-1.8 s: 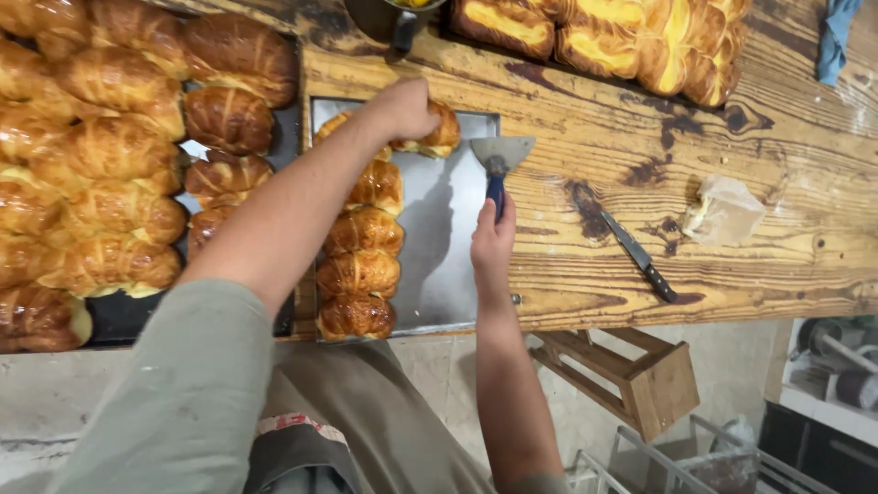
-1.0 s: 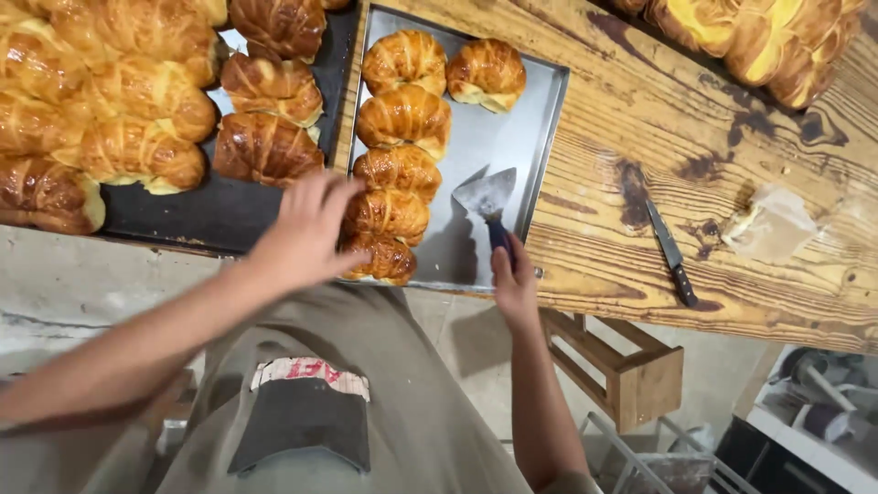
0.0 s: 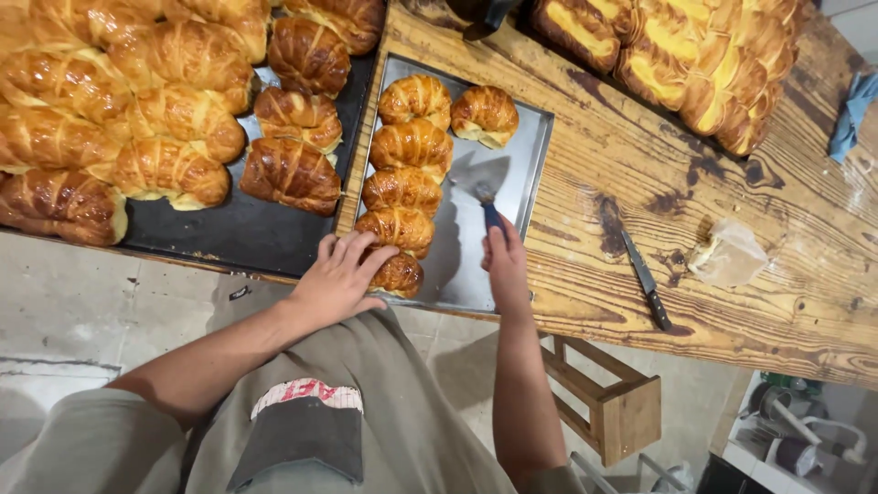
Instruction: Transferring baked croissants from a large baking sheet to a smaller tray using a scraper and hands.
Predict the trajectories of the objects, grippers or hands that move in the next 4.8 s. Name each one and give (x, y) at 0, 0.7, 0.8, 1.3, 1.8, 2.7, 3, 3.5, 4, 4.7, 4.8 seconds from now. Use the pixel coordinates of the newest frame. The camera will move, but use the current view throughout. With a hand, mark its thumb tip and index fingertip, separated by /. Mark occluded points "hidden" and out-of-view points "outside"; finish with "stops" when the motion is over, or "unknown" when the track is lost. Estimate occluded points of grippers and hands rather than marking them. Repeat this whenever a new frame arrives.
metal scraper with blue handle: (486, 198) (539, 153) (556, 160) (408, 209) (168, 270) outside outside outside outside outside outside
left hand: (383, 301)/(393, 247) (295, 260)/(289, 227) (266, 256)/(257, 224) outside outside outside outside outside outside outside outside
right hand: (496, 229)/(495, 214) (539, 181)/(541, 172) (550, 192)/(553, 182) (406, 253)/(415, 236) (159, 319)/(179, 299) outside outside outside outside outside outside

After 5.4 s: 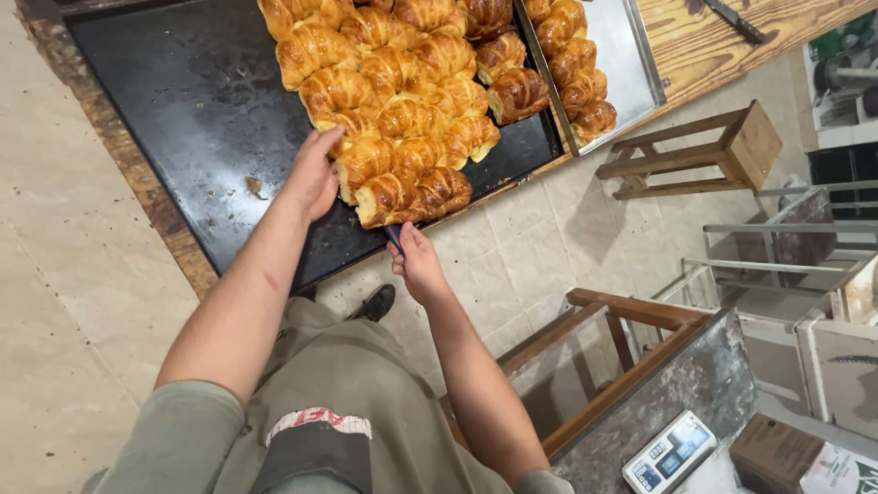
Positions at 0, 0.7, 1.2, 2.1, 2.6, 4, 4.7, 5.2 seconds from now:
metal scraper with blue handle: (392, 233) (396, 236) (338, 216) (378, 244) (370, 250) (636, 65) (713, 109) (703, 66)
row of three joined croissants: (368, 165) (367, 168) (352, 154) (368, 184) (332, 184) (643, 31) (675, 19) (644, 39)
left hand: (341, 128)/(337, 127) (337, 145)/(332, 135) (335, 112)/(328, 106) (337, 168)/(326, 160) (239, 164)/(287, 142) outside (685, 4)/outside (655, 92)/(645, 69)
right hand: (410, 223)/(395, 236) (411, 225)/(397, 237) (356, 207)/(335, 222) (387, 232)/(383, 262) (358, 246)/(371, 265) (656, 74)/(644, 87) (747, 108)/(727, 109) (721, 78)/(709, 71)

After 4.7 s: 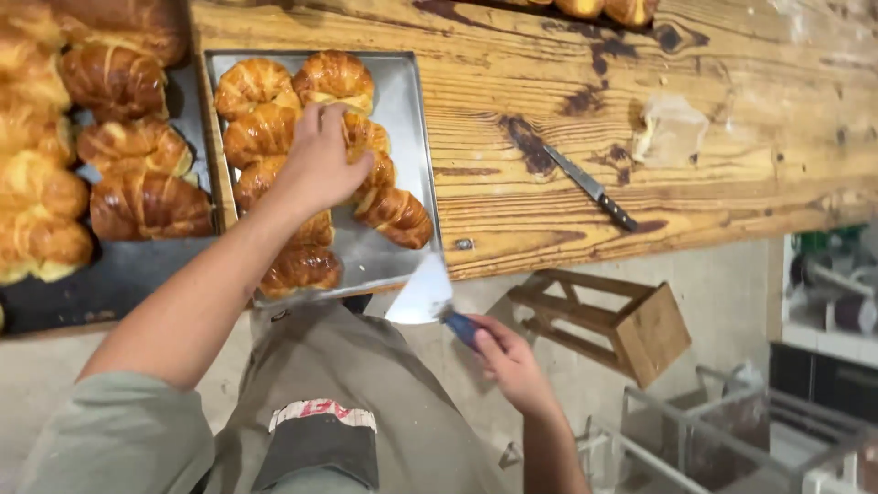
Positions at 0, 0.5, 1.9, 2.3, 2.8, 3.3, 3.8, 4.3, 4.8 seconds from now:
metal scraper with blue handle: (444, 312) (466, 247) (413, 147) (358, 127) (445, 105) (484, 207) (472, 212) (423, 92) (434, 65)
round golden croissant: (333, 81) (333, 81) (333, 81) (333, 81) (333, 81) (333, 81) (333, 81) (348, 85) (385, 73)
row of three joined croissants: (376, 178) (373, 188) (369, 174) (370, 170) (394, 166) (404, 164) stops
left hand: (374, 164)/(348, 119) (383, 259)/(367, 227) (393, 210)/(335, 175) (395, 196)/(348, 170) (375, 144)/(341, 131) (381, 180)/(358, 169) (399, 232)/(367, 200) (310, 111)/(320, 44) (385, 75)/(348, 28)
right hand: (483, 330)/(468, 319) (483, 271)/(478, 255) (437, 178)/(433, 159) (368, 143)/(376, 129) (453, 135)/(459, 120) (500, 234)/(498, 222) (488, 243)/(488, 225) (440, 121)/(438, 109) (444, 89)/(445, 81)

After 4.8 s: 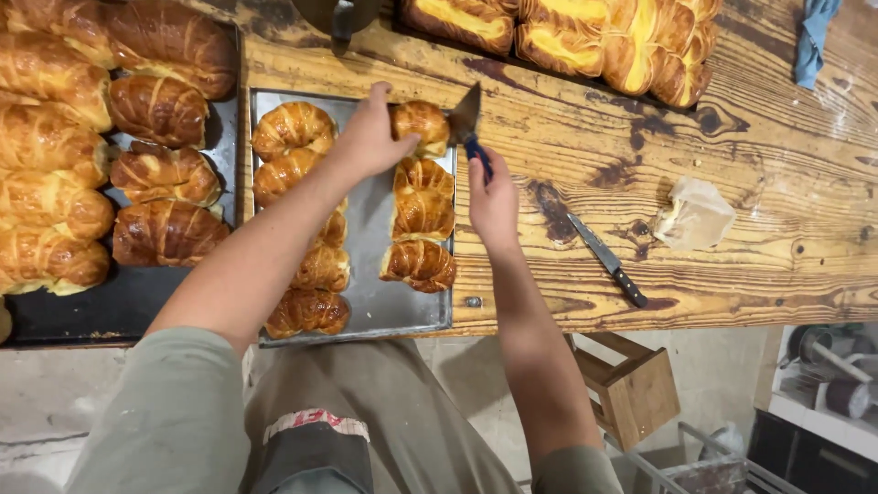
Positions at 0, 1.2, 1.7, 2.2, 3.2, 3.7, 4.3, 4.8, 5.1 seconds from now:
metal scraper with blue handle: (469, 137) (493, 310) (464, 324) (461, 330) outside outside outside outside outside
left hand: (419, 143)/(389, 90) (371, 343)/(358, 310) (376, 334)/(374, 312) (377, 331)/(375, 300) outside outside outside outside outside
right hand: (474, 165)/(477, 152) (512, 343)/(507, 329) (467, 353)/(478, 340) (461, 366)/(469, 353) outside/(3, 329) outside outside outside outside

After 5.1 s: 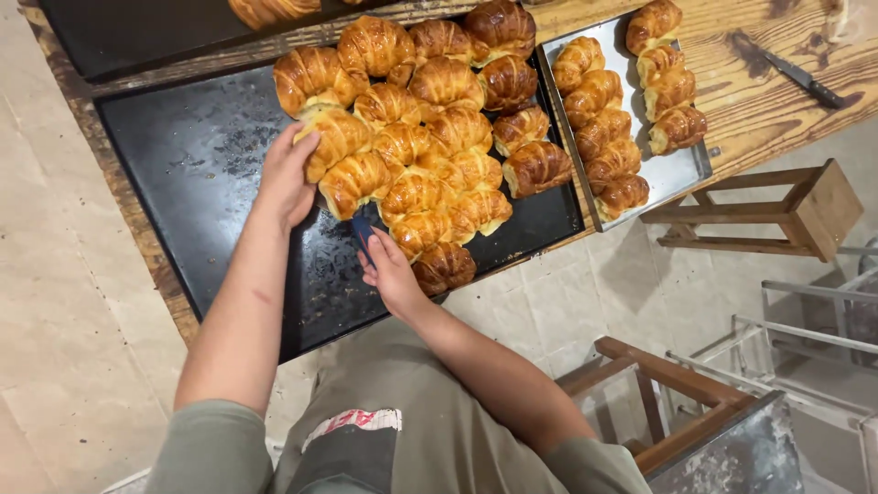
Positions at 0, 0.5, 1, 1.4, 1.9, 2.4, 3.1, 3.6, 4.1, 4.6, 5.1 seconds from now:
metal scraper with blue handle: (362, 220) (361, 236) (365, 235) (357, 226) (356, 225) (359, 252) (692, 200) (720, 197) (749, 184) (752, 180) (766, 194)
crescent-shaped golden croissant: (333, 139) (295, 174) (299, 197) (270, 194) (245, 185) stops
plump golden croissant: (357, 181) (347, 194) (346, 198) (343, 190) (347, 194) (332, 222) (698, 174) (694, 166) (701, 162) (695, 161) (691, 166)
left hand: (316, 134)/(312, 119) (259, 175)/(254, 164) (299, 172)/(302, 160) (243, 173)/(244, 167) (362, 156)/(354, 155) (338, 181)/(330, 193) (734, 167)/(725, 144) (688, 182)/(701, 149) (734, 183)/(695, 148) (721, 179)/(690, 146) (674, 210)/(672, 196)
right hand: (374, 238)/(364, 228) (376, 247)/(365, 235) (378, 248)/(369, 234) (376, 246)/(367, 233) (373, 246)/(363, 235) (382, 267)/(370, 251) (698, 217)/(687, 206) (744, 214)/(723, 212) (764, 209)/(751, 201) (762, 207)/(752, 197) (771, 223)/(764, 212)

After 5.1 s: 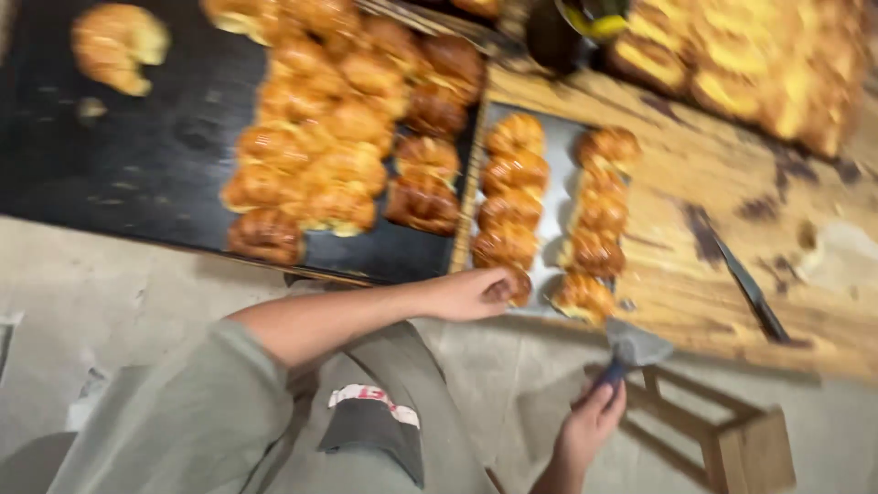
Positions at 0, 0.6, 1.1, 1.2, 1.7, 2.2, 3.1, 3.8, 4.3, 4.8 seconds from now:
metal scraper with blue handle: (623, 357) (365, 260) (314, 280) (308, 276) (302, 281) (258, 263) (248, 259) (253, 266) (254, 262) hidden
row of three croissants, one dark brown: (265, 189) (265, 189) (265, 189) (265, 189) (260, 192) (254, 187) (263, 188) (272, 188) (263, 185) (210, 178)
left hand: (503, 306)/(511, 293) (195, 206)/(201, 199) (214, 230)/(209, 205) (217, 224)/(212, 206) (208, 227)/(203, 207) (208, 216)/(206, 207) (250, 130)/(247, 129) (255, 114)/(284, 137) (235, 111)/(270, 128) (163, 102)/(204, 109)
right hand: (610, 388)/(617, 377) (370, 305)/(368, 291) (319, 314)/(321, 302) (314, 309)/(315, 296) (309, 315)/(310, 304) (266, 294)/(269, 288) (267, 251)/(252, 253) (271, 255)/(257, 268) (266, 259)/(255, 255) (233, 249)/(222, 247)

